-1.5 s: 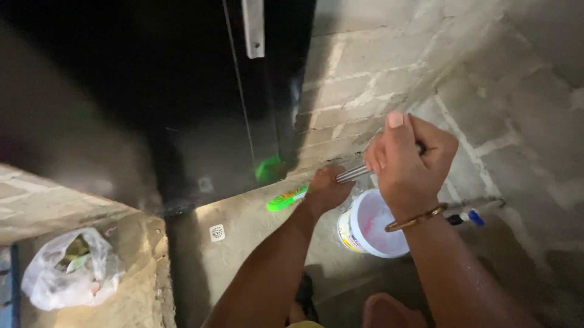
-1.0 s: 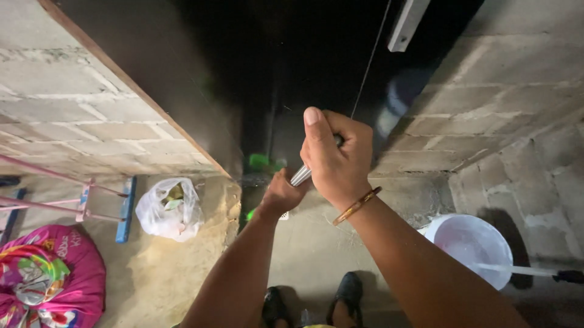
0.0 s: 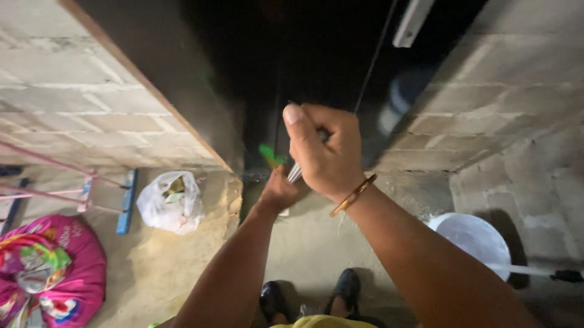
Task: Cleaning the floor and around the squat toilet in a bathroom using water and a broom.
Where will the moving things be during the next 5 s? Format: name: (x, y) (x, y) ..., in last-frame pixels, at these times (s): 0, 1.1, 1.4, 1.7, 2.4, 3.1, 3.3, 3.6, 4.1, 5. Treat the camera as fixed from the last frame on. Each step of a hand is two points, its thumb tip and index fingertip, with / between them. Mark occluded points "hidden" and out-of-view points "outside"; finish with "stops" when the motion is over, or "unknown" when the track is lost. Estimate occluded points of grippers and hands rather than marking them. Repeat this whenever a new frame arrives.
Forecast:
green broom with metal handle: (294, 175) (353, 184) (289, 189) (294, 181) (272, 190) (278, 190) (272, 188) (285, 182) (358, 180) (349, 176)
left hand: (316, 179)/(313, 176) (360, 192)/(357, 185) (302, 190)/(296, 184) (304, 180)/(287, 177) (288, 191)/(281, 187) (296, 188)/(290, 189) (283, 188)/(274, 185) (291, 184)/(281, 180) (356, 182)/(350, 176) (347, 173)/(342, 168)
right hand: (293, 110)/(310, 150) (331, 147)/(358, 171) (256, 159)/(297, 182) (279, 129)/(325, 161) (226, 154)/(275, 176) (218, 131)/(261, 157) (224, 130)/(268, 159) (268, 84)/(308, 130) (382, 94)/(395, 141) (376, 82)/(391, 134)

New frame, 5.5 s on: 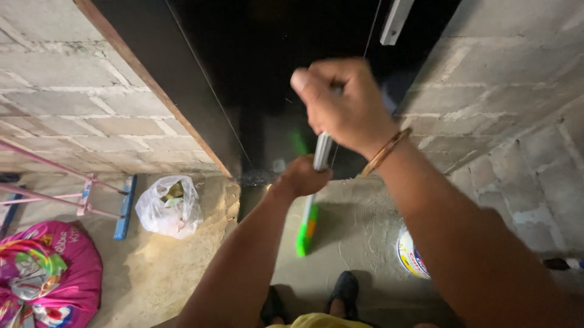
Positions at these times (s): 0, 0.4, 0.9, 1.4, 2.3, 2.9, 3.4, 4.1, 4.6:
green broom with metal handle: (320, 163) (357, 153) (478, 193) (412, 141) (542, 171) (399, 144) (268, 207) (243, 268) (275, 192)
left hand: (332, 172)/(327, 176) (355, 161)/(346, 157) (466, 166)/(477, 157) (401, 156)/(386, 156) (528, 164)/(524, 145) (402, 156)/(395, 151) (286, 195)/(278, 200) (252, 256)/(245, 266) (277, 186)/(260, 179)
right hand: (299, 77)/(322, 114) (383, 49)/(403, 95) (412, 143)/(439, 154) (446, 86)/(456, 113) (507, 113)/(543, 130) (388, 98)/(412, 121) (164, 123)/(224, 149) (185, 217)/(224, 217) (230, 160)/(260, 166)

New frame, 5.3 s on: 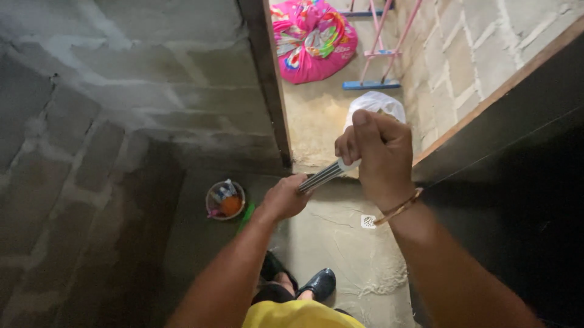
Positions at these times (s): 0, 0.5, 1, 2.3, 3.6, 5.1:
green broom with metal handle: (306, 186) (287, 190) (285, 183) (376, 182) (289, 178) (363, 209)
left hand: (315, 188)/(307, 189) (293, 179)/(290, 185) (289, 178)/(288, 184) (381, 192)/(385, 185) (298, 182)/(300, 181) (373, 198)/(358, 199)
right hand: (360, 110)/(357, 149) (320, 151)/(334, 182) (312, 163)/(326, 184) (421, 129)/(421, 160) (302, 145)/(310, 167) (423, 138)/(434, 184)

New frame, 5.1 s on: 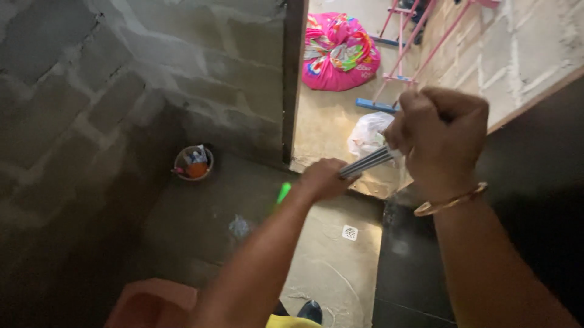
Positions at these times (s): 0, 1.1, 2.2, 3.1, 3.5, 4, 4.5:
green broom with metal handle: (347, 172) (283, 207) (328, 218) (407, 257) (386, 241) (303, 197) (383, 211)
left hand: (358, 178)/(344, 180) (288, 204)/(291, 202) (338, 227)/(334, 227) (416, 277)/(398, 277) (397, 254)/(398, 257) (306, 199)/(308, 198) (387, 225)/(377, 216)
right hand: (407, 90)/(408, 129) (320, 190)/(316, 219) (357, 175)/(348, 203) (465, 147)/(456, 193) (413, 185)/(417, 219) (349, 181)/(339, 202) (468, 135)/(456, 175)

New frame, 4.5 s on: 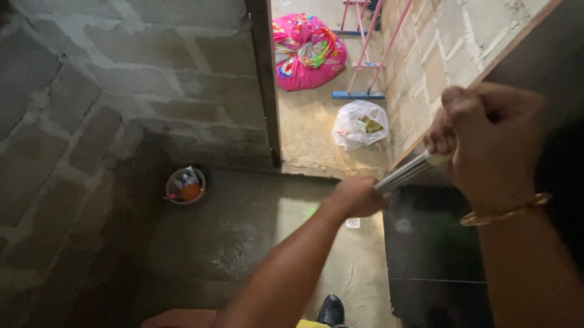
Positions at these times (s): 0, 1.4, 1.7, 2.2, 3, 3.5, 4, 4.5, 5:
green broom with metal handle: (383, 186) (287, 190) (354, 191) (406, 209) (287, 200) (277, 180) (248, 172) (189, 127) (119, 201)
left hand: (389, 200)/(377, 194) (284, 192)/(287, 197) (362, 201)/(358, 201) (422, 219)/(412, 227) (290, 202)/(291, 208) (288, 185)/(288, 184) (281, 175)/(274, 184) (220, 130)/(215, 143) (149, 193)/(147, 189)
right hand: (447, 96)/(444, 134) (331, 163)/(327, 184) (405, 102)/(399, 130) (436, 82)/(434, 132) (316, 173)/(312, 197) (315, 118)/(314, 155) (209, 60)/(232, 104) outside/(187, 33) (95, 176)/(110, 183)

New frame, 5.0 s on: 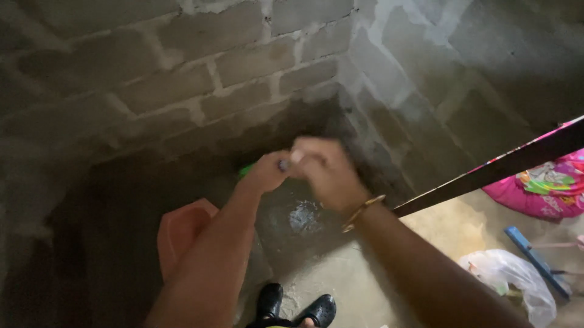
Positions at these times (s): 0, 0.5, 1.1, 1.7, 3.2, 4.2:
green broom with metal handle: (284, 166) (297, 185) (311, 184) (363, 240) (527, 242) (551, 286)
left hand: (300, 168)/(302, 162) (316, 200)/(305, 201) (333, 197)/(316, 200) (371, 253)/(356, 252) (503, 259)/(464, 251) (503, 322)/(489, 314)
right hand: (300, 157)/(300, 170) (313, 142)/(311, 160) (352, 140)/(361, 178) (406, 212)/(401, 232) outside outside

